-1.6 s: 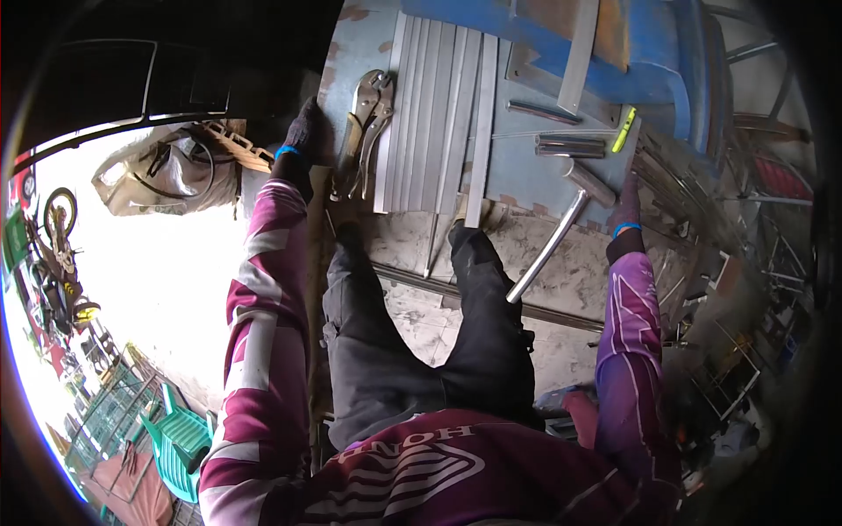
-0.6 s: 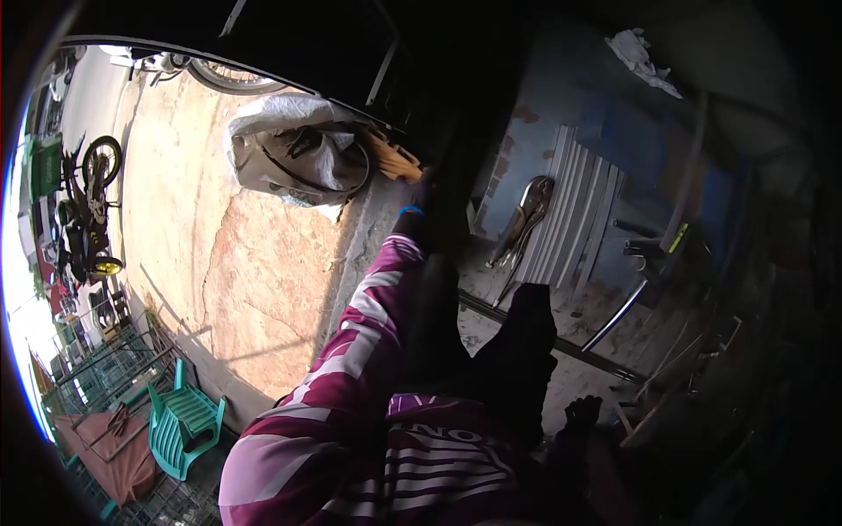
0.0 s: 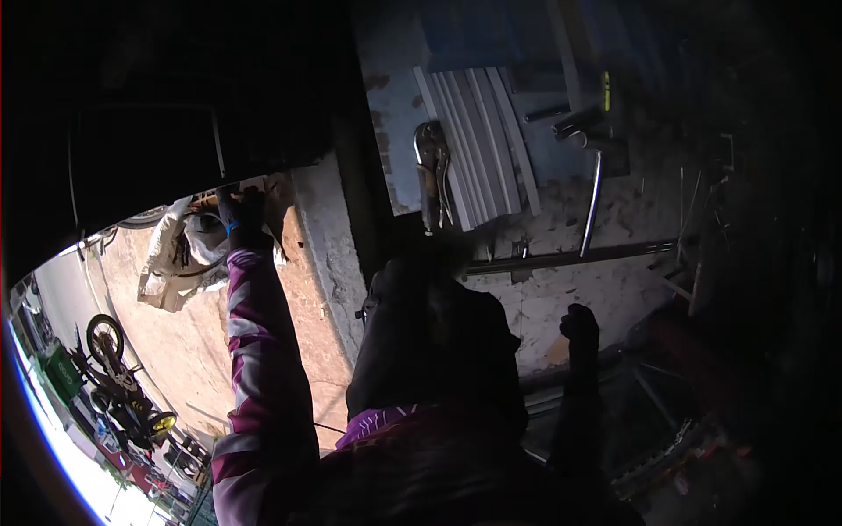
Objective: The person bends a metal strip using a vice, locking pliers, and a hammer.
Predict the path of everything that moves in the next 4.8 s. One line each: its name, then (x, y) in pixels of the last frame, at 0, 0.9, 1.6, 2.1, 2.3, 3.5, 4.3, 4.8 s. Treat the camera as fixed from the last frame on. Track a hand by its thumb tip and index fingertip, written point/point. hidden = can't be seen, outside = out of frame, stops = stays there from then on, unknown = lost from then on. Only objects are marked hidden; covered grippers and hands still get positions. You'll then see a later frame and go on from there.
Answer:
left hand: (248, 184)/(241, 178) (331, 335)/(324, 326) (304, 234)/(307, 230) (310, 254)/(314, 244) (199, 322)/(205, 313) (357, 79)/(356, 67) (382, 90)/(399, 85) (386, 99)/(398, 99)
right hand: (574, 315)/(571, 308) (477, 384)/(474, 378) (464, 240)/(463, 233) (298, 431)/(264, 407) (274, 389)/(266, 378) (505, 273)/(504, 265) (481, 245)/(479, 228) (496, 206)/(499, 189)

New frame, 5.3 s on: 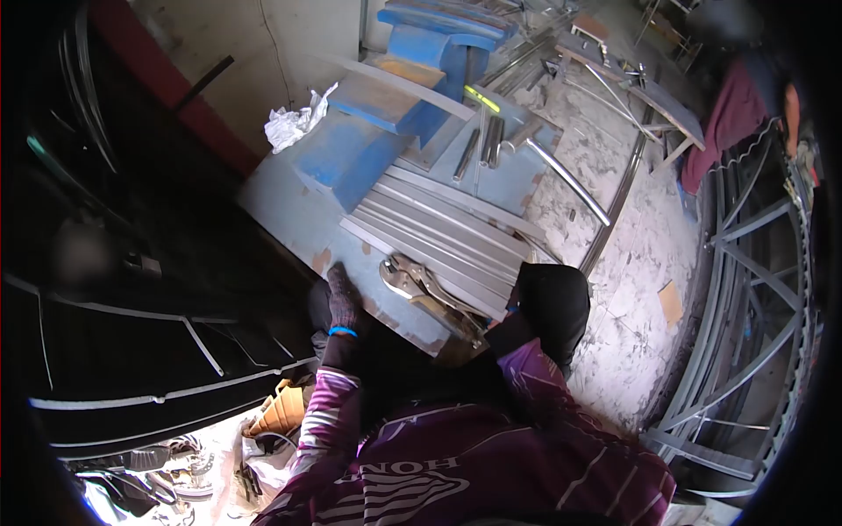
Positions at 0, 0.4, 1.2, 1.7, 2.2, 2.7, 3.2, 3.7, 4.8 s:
locking pliers: (429, 295) (429, 295) (429, 295) (423, 289) (414, 302) (384, 315) (313, 268) (321, 280) (368, 307)
left hand: (337, 268)/(345, 270) (351, 302)/(338, 280) (409, 344)/(411, 330) (426, 379)/(431, 366) (421, 353)/(428, 343) (412, 340)/(407, 330) (338, 281)/(331, 276) (347, 296)/(341, 286) (400, 330)/(391, 311)
right hand: (512, 284)/(503, 276) (513, 262)/(510, 257) (538, 334)/(542, 320) (447, 333)/(453, 303) (439, 336)/(445, 315) (440, 370)/(450, 361) (420, 356)/(436, 336) (422, 344)/(434, 322) (447, 306)/(446, 299)

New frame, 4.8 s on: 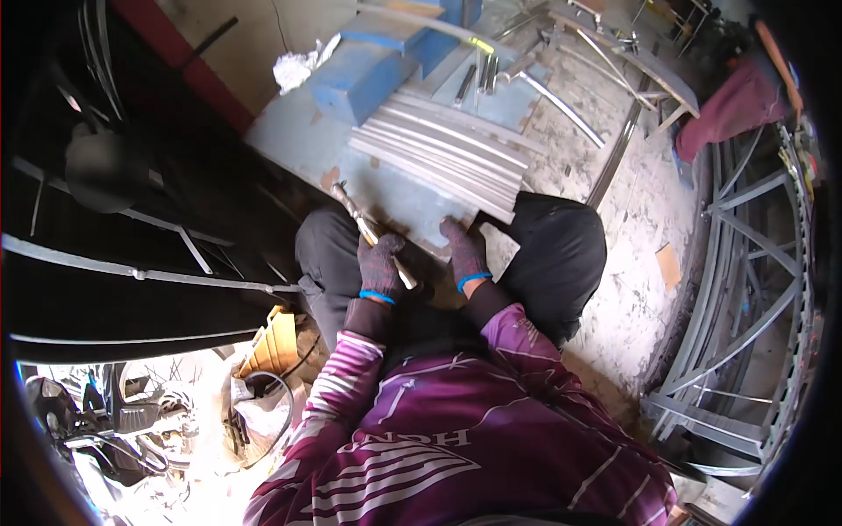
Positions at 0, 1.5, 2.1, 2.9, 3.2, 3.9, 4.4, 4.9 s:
locking pliers: (364, 226) (342, 37) (355, 30) stops
flat metal strip: (418, 20) (404, 36) stops
left hand: (396, 241)/(387, 223) (315, 72)/(328, 41) (331, 53)/(344, 33) (339, 53)/(346, 36) stops
right hand: (444, 219)/(443, 218) (440, 69)/(441, 39) (440, 68)/(438, 51) stops

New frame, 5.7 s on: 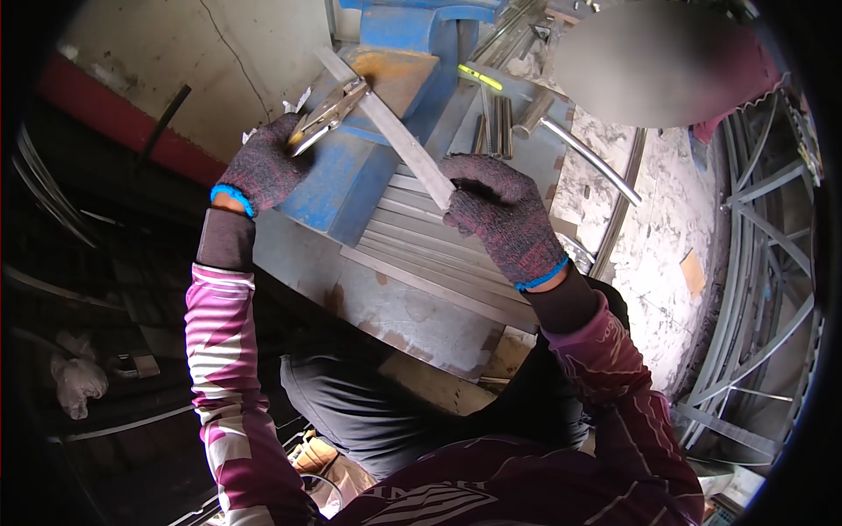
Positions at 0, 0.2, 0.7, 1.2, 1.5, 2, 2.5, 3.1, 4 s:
flat metal strip: (388, 125) (388, 126) (389, 122) (386, 119) (385, 120) (383, 119) (391, 118) (378, 118) (404, 161)
steel hammer: (585, 153) (585, 153) (575, 144) (592, 140) (618, 91) outside (506, 147) (480, 184) (503, 248)
left hand: (304, 153)/(308, 125) (304, 154)/(308, 124) (301, 155)/(296, 113) (298, 154)/(299, 120) (298, 158)/(299, 105) (297, 157)/(299, 110) (310, 147)/(312, 117) (299, 163)/(297, 120) (295, 159)/(290, 117)
right hand: (454, 202)/(445, 174) (469, 185)/(470, 149) (574, 158)/(580, 139) (576, 145)/(578, 148) (593, 103)/(588, 99) (386, 35)/(372, 2) (463, 143)/(477, 131) (438, 186)/(455, 179) (463, 272)/(479, 244)

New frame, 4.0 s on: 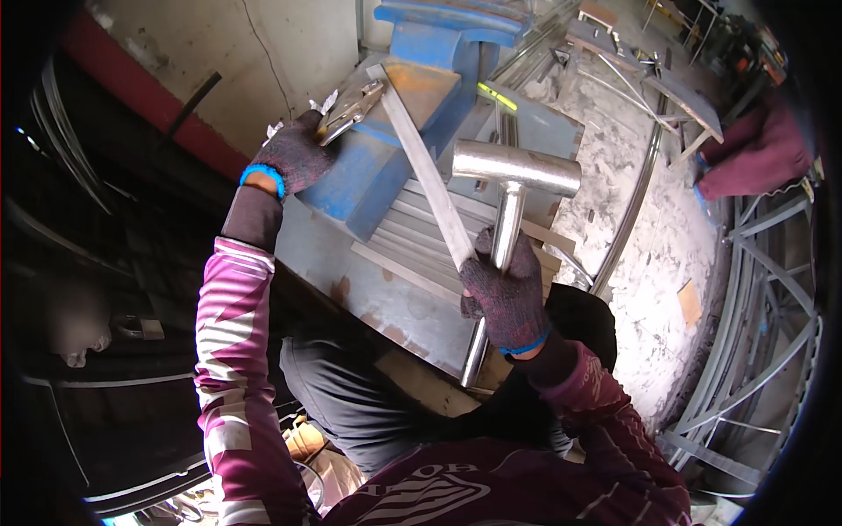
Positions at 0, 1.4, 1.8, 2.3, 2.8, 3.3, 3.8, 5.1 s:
flat metal strip: (421, 163) (422, 171) (421, 172) (428, 176) (431, 176) (414, 173) (430, 226) (444, 214)
steel hammer: (501, 247) (494, 256) (494, 258) (516, 115) (456, 90) (465, 185) (472, 233) (488, 225)
left hand: (321, 153)/(320, 116) (338, 146)/(329, 107) (336, 147)/(329, 107) (328, 144)/(326, 110) (330, 144)/(327, 107) (330, 146)/(328, 121) (336, 149)/(327, 122) (328, 155)/(321, 126)
right hand: (464, 266)/(480, 243) (458, 278)/(470, 252) (465, 267)/(473, 259) (488, 122)/(505, 121) (423, 90)/(447, 72) (429, 202)/(447, 182) (457, 258)/(449, 224) (469, 241)/(471, 215)

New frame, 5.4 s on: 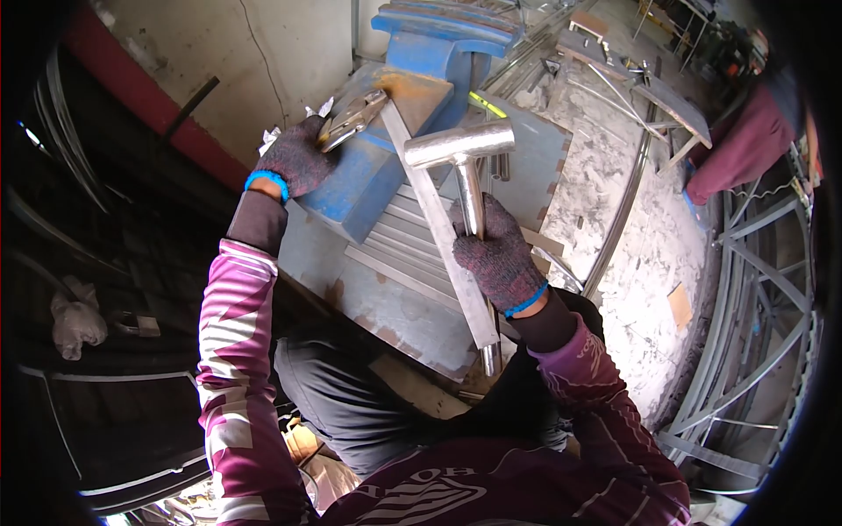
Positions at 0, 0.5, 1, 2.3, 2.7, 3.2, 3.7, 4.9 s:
flat metal strip: (435, 218) (435, 217) (434, 216) (435, 219) (434, 219) (437, 216) (441, 216) (562, 237)
steel hammer: (475, 226) (473, 229) (472, 230) (473, 233) (474, 233) (514, 130) (438, 99) (589, 235)
left hand: (329, 153)/(324, 128) (333, 153)/(327, 120) (334, 150)/(325, 120) (331, 151)/(323, 120) (332, 145)/(327, 123) (330, 146)/(329, 126) (329, 147)/(326, 127) (355, 157)/(325, 138)
right hand: (459, 247)/(456, 219) (456, 245)/(450, 213) (454, 245)/(456, 222) (453, 247)/(457, 224) (455, 242)/(458, 226) (482, 138)/(487, 122) (418, 97)/(415, 65) (567, 225)/(578, 218)

